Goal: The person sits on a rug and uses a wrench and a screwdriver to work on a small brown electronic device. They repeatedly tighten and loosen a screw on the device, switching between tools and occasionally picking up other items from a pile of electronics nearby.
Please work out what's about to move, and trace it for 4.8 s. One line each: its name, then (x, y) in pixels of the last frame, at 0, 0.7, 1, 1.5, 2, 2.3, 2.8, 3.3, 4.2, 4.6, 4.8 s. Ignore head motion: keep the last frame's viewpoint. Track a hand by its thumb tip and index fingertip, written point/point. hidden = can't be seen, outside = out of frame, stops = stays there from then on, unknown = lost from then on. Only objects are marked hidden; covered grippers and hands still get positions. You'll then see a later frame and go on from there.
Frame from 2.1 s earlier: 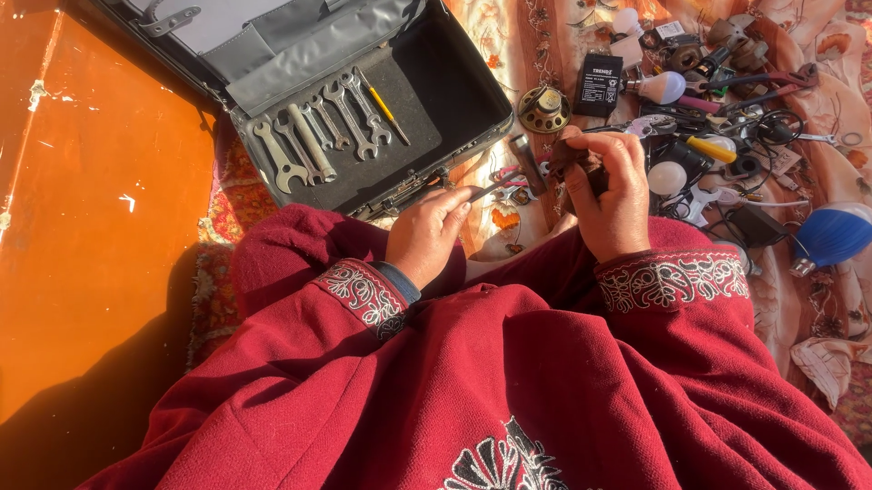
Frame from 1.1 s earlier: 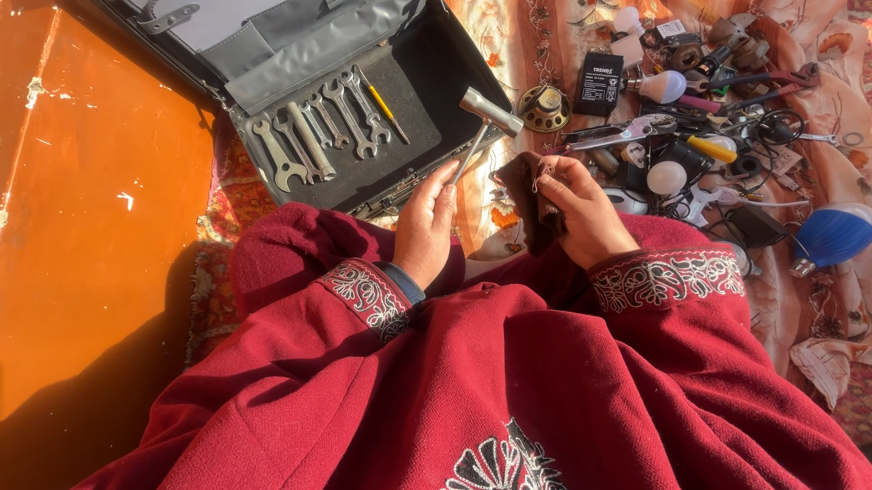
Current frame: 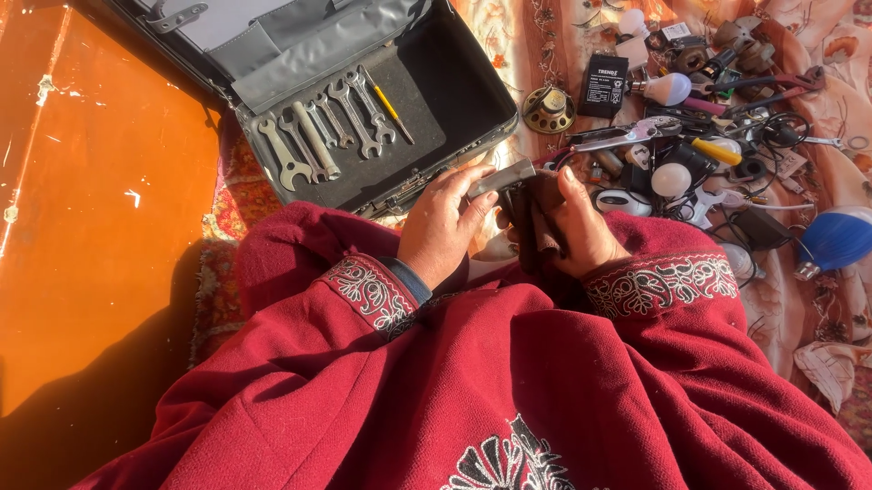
metal T-handle socket wrench: (504, 189) (497, 198) (455, 174) (504, 188) (482, 185) (470, 174) (450, 173) (454, 175) (472, 185) (506, 211) (506, 209)
dark brown cloth: (535, 218) (520, 221) (518, 217) (516, 232) (514, 212) (514, 211) (510, 218) (540, 201) (520, 215) (561, 167) (547, 178)
left hand: (495, 190)/(493, 163) (477, 180)/(485, 168) (418, 152)/(427, 141) (489, 189)/(496, 162) (449, 165)/(458, 146) (453, 168)/(439, 136) (468, 184)/(484, 190) (465, 194)/(469, 209) (473, 204)/(472, 221) (491, 220)/(487, 213) (490, 219)/(489, 213)
right hand: (563, 165)/(511, 183) (495, 213)/(504, 233) (489, 216)/(500, 230) (501, 198)/(499, 176) (492, 211)/(502, 227) (491, 213)/(505, 237) (486, 224)/(505, 253) (560, 170)/(529, 153) (498, 227)/(506, 202) (557, 173)/(561, 144) (537, 187)/(541, 159)

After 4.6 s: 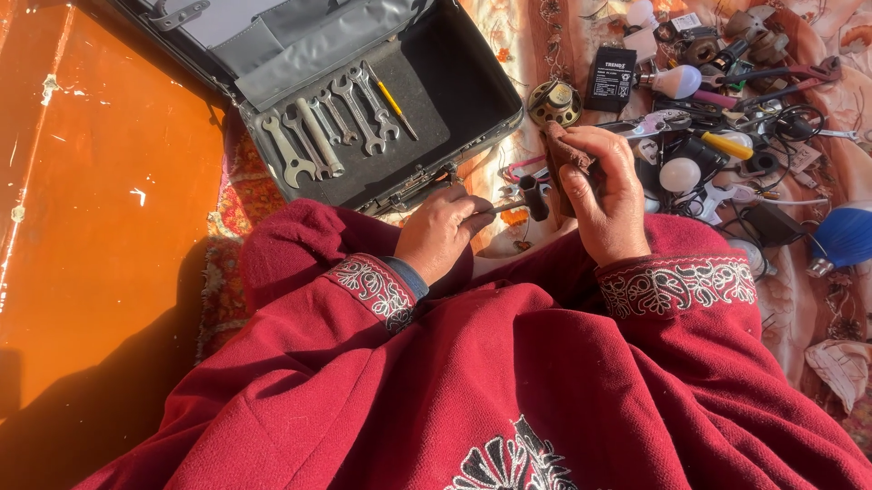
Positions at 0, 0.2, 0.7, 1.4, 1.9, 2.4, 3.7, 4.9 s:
metal T-handle socket wrench: (511, 206) (510, 204) (475, 174) (503, 200) (470, 185) (504, 197) (480, 189) (389, 122)
dark brown cloth: (567, 161) (552, 172) (546, 190) (545, 191) (527, 219) (556, 175) (522, 201) (497, 242)
left hand: (496, 216)/(491, 208) (494, 214)/(494, 208) (456, 188)/(458, 186) (481, 212)/(482, 201) (456, 199)/(455, 188) (484, 205)/(494, 221) (463, 201)/(476, 208) (419, 135)/(418, 139)
right hand: (563, 167)/(566, 138) (542, 181)/(546, 152) (534, 192)/(532, 168) (530, 192)/(524, 166) (519, 236)/(507, 216) (541, 179)/(549, 148) (527, 217)/(512, 195) (426, 177)/(434, 175)

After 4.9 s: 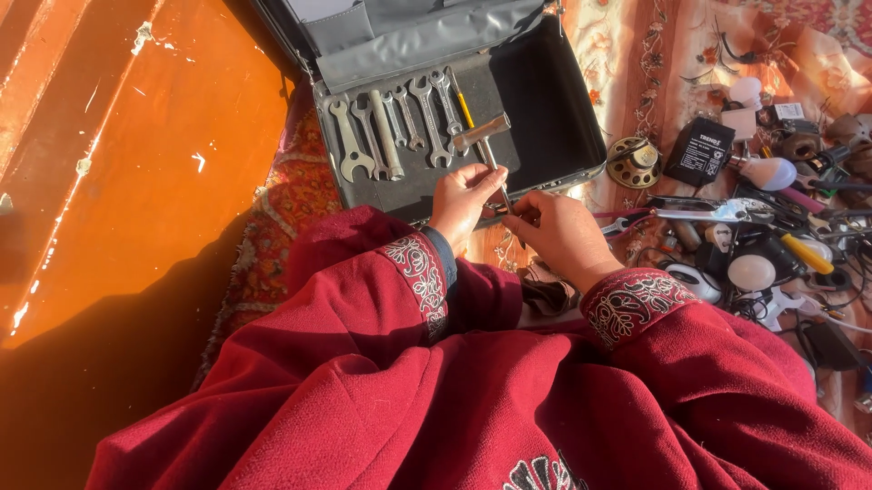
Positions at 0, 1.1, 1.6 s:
metal T-handle socket wrench: (488, 155) (475, 78) (485, 71)
left hand: (508, 171)/(503, 173) (491, 115)/(485, 112) (518, 106)/(518, 104)
right hand: (509, 220)/(515, 217) (493, 121)/(491, 121) (577, 128)/(574, 128)

